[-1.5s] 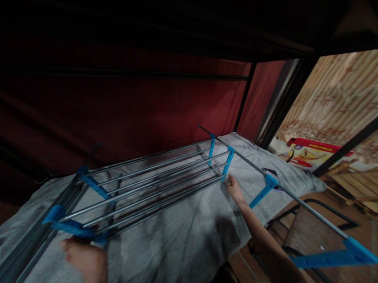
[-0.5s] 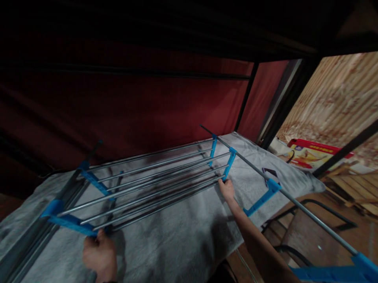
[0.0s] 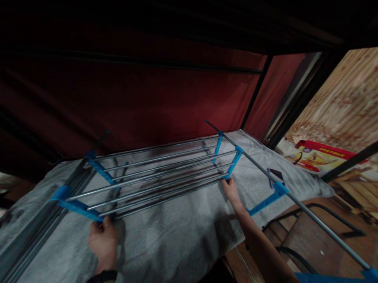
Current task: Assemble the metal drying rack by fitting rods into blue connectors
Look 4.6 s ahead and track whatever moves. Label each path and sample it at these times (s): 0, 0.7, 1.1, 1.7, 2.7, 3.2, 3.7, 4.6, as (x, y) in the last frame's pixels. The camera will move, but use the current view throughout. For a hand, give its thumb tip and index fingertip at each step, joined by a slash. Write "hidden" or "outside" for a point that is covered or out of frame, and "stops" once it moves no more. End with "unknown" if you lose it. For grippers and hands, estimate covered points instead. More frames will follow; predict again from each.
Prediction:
left hand: (111, 218)/(108, 223) (100, 227)/(91, 217) (146, 185)/(146, 173) (161, 175)/(158, 172) stops

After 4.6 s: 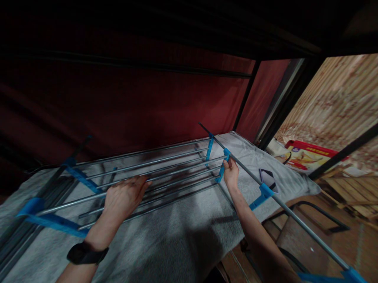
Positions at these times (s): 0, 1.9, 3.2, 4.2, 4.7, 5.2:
left hand: (148, 182)/(145, 181) (132, 233)/(136, 221) (159, 207)/(162, 202) (160, 207)/(163, 202) (159, 208)/(162, 203) (157, 208)/(161, 204)
right hand: (225, 161)/(224, 156) (220, 189)/(220, 180) (216, 197)/(215, 186) (221, 188)/(217, 182) stops

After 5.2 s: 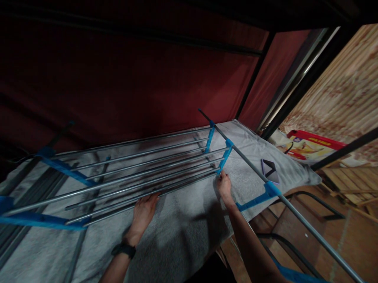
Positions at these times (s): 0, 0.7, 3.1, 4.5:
left hand: (156, 199)/(160, 194) (156, 199)/(160, 194) (97, 226)/(73, 222) (158, 199)/(161, 194)

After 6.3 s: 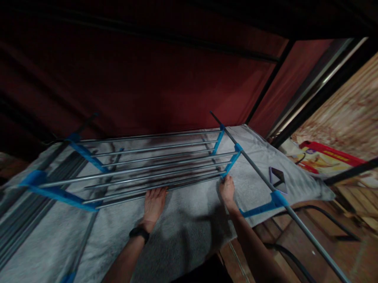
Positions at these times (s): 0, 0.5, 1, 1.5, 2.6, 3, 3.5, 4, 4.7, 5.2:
left hand: (167, 192)/(169, 188) (170, 195)/(169, 193) (170, 195)/(170, 194) (169, 193)/(169, 190) (172, 193)/(175, 183) (173, 185)/(176, 180) (174, 185)/(178, 179) (175, 186)/(179, 180) (176, 183)/(181, 178) (173, 187)/(173, 179)
right hand: (226, 184)/(225, 177) (224, 183)/(228, 180) (225, 184)/(228, 180) (226, 183)/(226, 179) (224, 182)/(224, 179) (224, 182)/(224, 179) (224, 182)/(224, 179) (224, 175)/(227, 167) (225, 171)/(225, 171) (224, 182)/(225, 177)

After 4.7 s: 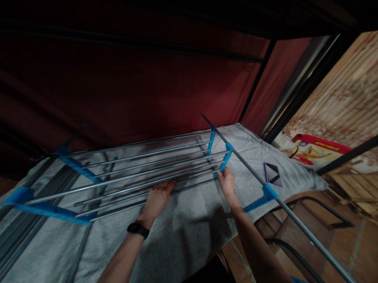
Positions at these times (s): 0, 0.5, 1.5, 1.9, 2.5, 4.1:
left hand: (171, 188)/(176, 182) (168, 192)/(168, 184) (162, 194)/(159, 193) (161, 192)/(158, 192) (160, 191)/(158, 190) (160, 209)/(167, 198)
right hand: (219, 171)/(219, 171) (219, 182)/(220, 177) (221, 185)/(221, 180) (221, 183)/(219, 177) (221, 183)/(219, 176) unknown

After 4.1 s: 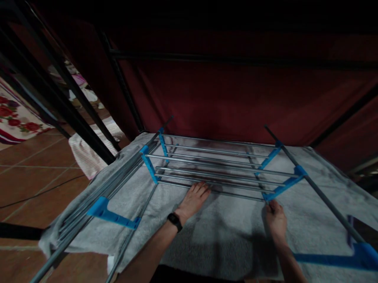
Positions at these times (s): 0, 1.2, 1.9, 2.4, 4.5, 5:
left hand: (203, 198)/(210, 192) (209, 191)/(212, 188) (209, 190)/(213, 187) (210, 189)/(213, 187) (180, 194)/(184, 188) (155, 170)/(151, 164)

